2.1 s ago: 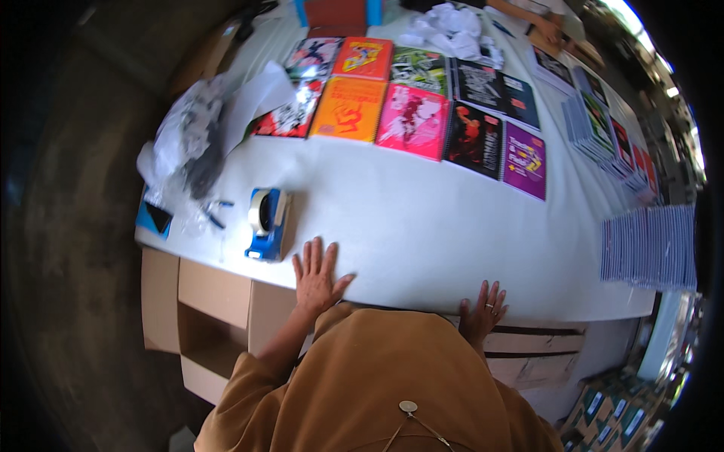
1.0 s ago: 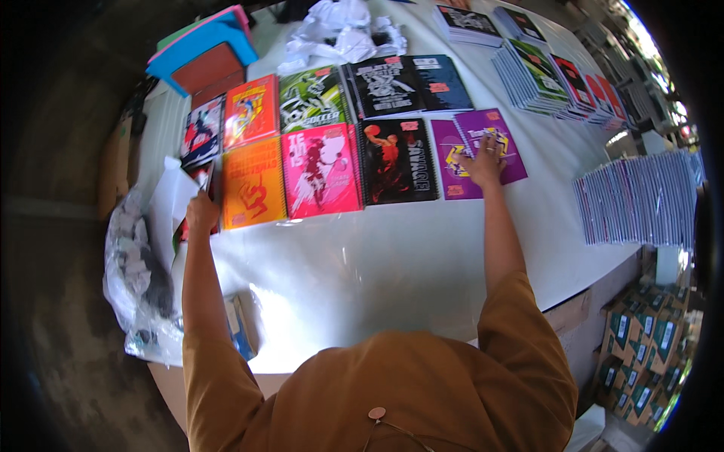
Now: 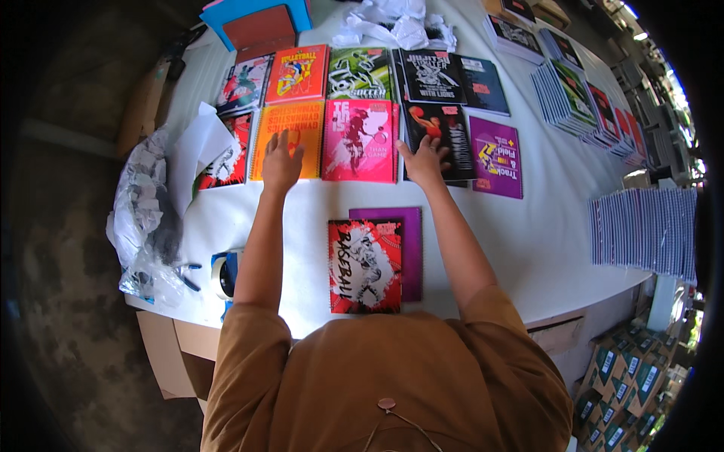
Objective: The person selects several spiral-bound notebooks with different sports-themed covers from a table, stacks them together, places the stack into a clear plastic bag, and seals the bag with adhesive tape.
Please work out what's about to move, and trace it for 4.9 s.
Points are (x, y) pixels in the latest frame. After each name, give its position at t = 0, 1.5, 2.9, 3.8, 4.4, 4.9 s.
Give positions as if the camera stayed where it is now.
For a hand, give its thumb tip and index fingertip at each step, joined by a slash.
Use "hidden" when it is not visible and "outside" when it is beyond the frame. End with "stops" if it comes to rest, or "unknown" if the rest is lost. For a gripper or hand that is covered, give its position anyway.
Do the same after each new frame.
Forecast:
orange gymnastics notebook: (288, 140) (357, 260) hidden hidden hidden hidden
black basketball notebook: (437, 142) (406, 282) hidden hidden hidden hidden
pink tennis notebook: (360, 140) (361, 139) (362, 258) (362, 258) (362, 258) hidden
white, red and navy martial arts notebook: (243, 84) (243, 84) (247, 85) (318, 80) (317, 58) (345, 252)
orange-red volleyball notebook: (297, 73) (297, 73) (297, 73) (286, 64) (297, 33) (298, 221)
black jiu-jitsu notebook: (432, 77) (432, 77) (421, 74) (435, 76) (465, 57) (568, 173)
left hand: (300, 145)/(288, 131) (328, 145)/(319, 139) (241, 87)/(219, 91) (305, 86)/(280, 88) (300, 62)/(290, 59) (307, 278)/(296, 267)
right hand: (397, 146)/(431, 137) (403, 149)/(414, 129) (416, 75)/(431, 71) (405, 88)/(429, 70) (460, 78)/(462, 64) (555, 227)/(566, 204)

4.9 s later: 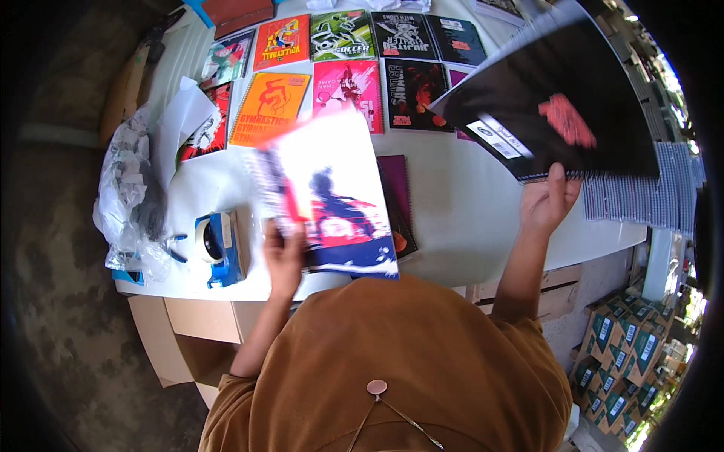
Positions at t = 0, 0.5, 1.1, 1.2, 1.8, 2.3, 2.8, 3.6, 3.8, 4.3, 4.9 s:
purple track and field notebook: (396, 203) (396, 203) (396, 203) (396, 203) (396, 203) (396, 203) (399, 170) (357, 217) hidden hidden hidden
white, red and navy martial arts notebook: (330, 198) (269, 189) (342, 206) (342, 206) (342, 206) (342, 206) hidden hidden hidden hidden hidden
orange-red volleyball notebook: (281, 169) (332, 164) (332, 164) (332, 164) (332, 164) hidden hidden hidden hidden hidden hidden
black jiu-jitsu notebook: (554, 107) (357, 205) (382, 203) (382, 203) (382, 203) hidden hidden hidden hidden hidden hidden
green soccer notebook: (343, 36) (343, 36) (341, 37) (355, 35) outside (374, 219) (393, 214) hidden hidden hidden hidden
dark blue sports notebook: (457, 41) (457, 41) (460, 43) (472, 48) (569, 111) (562, 204) (340, 208) hidden hidden hidden hidden
left hand: (292, 228)/(280, 219) (264, 238)/(252, 230) (329, 56)/(291, 63) (344, 59)/(308, 60) outside (373, 166)/(360, 138) (320, 213)/(291, 196) (322, 279)/(291, 208) (344, 280)/(319, 225) (336, 298)/(328, 235) (350, 297)/(329, 248)
right hand: (547, 162)/(556, 139) (399, 193)/(379, 191) (435, 67)/(458, 52) (446, 69)/(464, 58) (594, 139)/(603, 136) (589, 249)/(601, 245) (396, 189)/(409, 181) (389, 283)/(409, 213) (384, 287)/(399, 222) (388, 284)/(410, 232) (389, 286)/(408, 236)

